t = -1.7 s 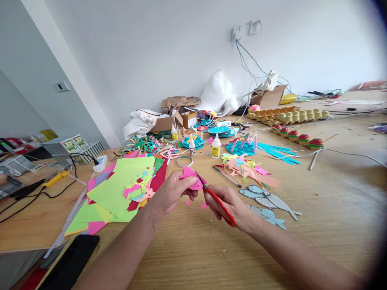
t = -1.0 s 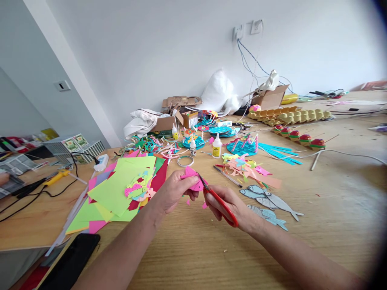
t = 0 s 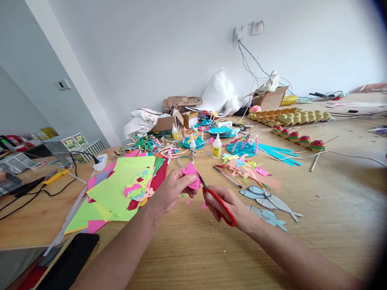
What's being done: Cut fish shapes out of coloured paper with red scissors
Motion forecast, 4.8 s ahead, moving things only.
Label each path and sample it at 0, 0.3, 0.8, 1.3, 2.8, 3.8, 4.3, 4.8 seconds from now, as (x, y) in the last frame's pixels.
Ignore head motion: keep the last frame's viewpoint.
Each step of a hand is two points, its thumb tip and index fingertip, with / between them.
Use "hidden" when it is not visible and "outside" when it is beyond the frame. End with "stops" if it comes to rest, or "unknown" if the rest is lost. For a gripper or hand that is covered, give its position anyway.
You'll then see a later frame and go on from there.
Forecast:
left hand: (200, 176)/(196, 187) (200, 175)/(197, 187) (200, 176)/(196, 188) (199, 176)/(196, 190) (195, 170)/(190, 178) (195, 170)/(189, 176) (201, 175)/(195, 179) (205, 177)/(201, 185)

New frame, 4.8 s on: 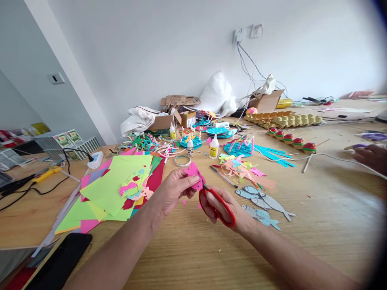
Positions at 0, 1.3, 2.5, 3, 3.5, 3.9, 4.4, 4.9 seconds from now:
left hand: (202, 176)/(198, 184) (199, 174)/(198, 188) (198, 177)/(194, 190) (195, 178)/(191, 185) (194, 173)/(186, 183) (196, 174)/(189, 184) (197, 178)/(190, 185) (196, 179)/(187, 186)
right hand: (203, 191)/(207, 208) (204, 191)/(205, 206) (203, 193)/(208, 210) (198, 195)/(208, 209) (199, 193)/(208, 208) (203, 192)/(209, 209) (200, 194)/(209, 208) (197, 196)/(206, 211)

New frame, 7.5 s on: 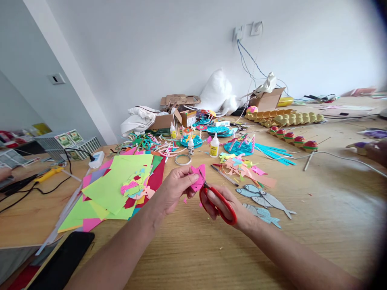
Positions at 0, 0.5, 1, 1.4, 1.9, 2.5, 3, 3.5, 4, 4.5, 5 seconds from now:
pink paper fish: (197, 177) (196, 178) (196, 179) (197, 180) (196, 180) (202, 181) stops

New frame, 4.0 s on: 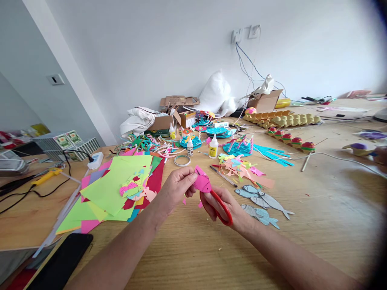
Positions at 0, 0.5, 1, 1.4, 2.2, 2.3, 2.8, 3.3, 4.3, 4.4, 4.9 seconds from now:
pink paper fish: (203, 181) (204, 182) (204, 182) (203, 182) (202, 186) (202, 186) (197, 190) (189, 194) (183, 199) stops
pink paper scraps: hidden hidden hidden hidden hidden hidden hidden (190, 211) (193, 221) stops
left hand: (200, 174)/(197, 184) (200, 176)/(200, 186) (200, 176)/(201, 185) (199, 173)/(198, 185) (200, 176)/(197, 187) (200, 176)/(196, 186) (197, 179)/(192, 188) (192, 182)/(183, 189) (188, 188)/(180, 192) unknown
right hand: (203, 190)/(205, 205) (202, 190)/(205, 206) (203, 190)/(205, 205) (203, 190)/(204, 205) (202, 192)/(203, 206) (202, 191)/(204, 207) (200, 194)/(202, 208) (201, 198)/(209, 215) (196, 203)/(210, 217) (196, 204)/(209, 216) (197, 202)/(207, 214)

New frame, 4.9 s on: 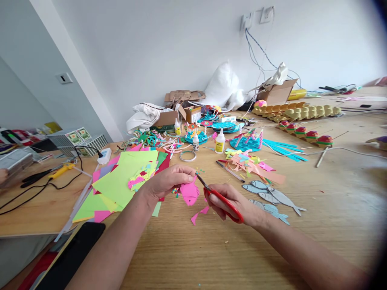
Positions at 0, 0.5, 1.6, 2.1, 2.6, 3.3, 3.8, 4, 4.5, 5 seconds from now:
red scissors: (220, 200) (220, 200) (211, 252) (202, 263) (199, 252) stops
pink paper fish: (189, 193) (189, 192) (184, 173) (184, 180) (172, 160) (164, 154) (162, 146) (162, 144) (157, 144) (157, 146)
pink paper scraps: (199, 214) (199, 214) (199, 214) (199, 214) (194, 217) (198, 195) (185, 197) (185, 198) (208, 193) (207, 195)
left hand: (196, 181)/(187, 186) (195, 181)/(187, 185) (185, 168)/(178, 167) (188, 173)/(188, 174) (176, 152)/(174, 152) (169, 145)/(167, 146) (166, 137)/(165, 137) (165, 135)/(164, 134) (160, 136)/(159, 134) (160, 137)/(159, 136)
right hand: (204, 195)/(214, 208) (204, 195)/(215, 209) (208, 254)/(212, 243) (201, 258)/(206, 255) (201, 213)/(200, 214) (207, 198)/(205, 204) (191, 199)/(190, 197) (189, 197)/(191, 197) (217, 184)/(215, 188) (214, 192)/(213, 192)

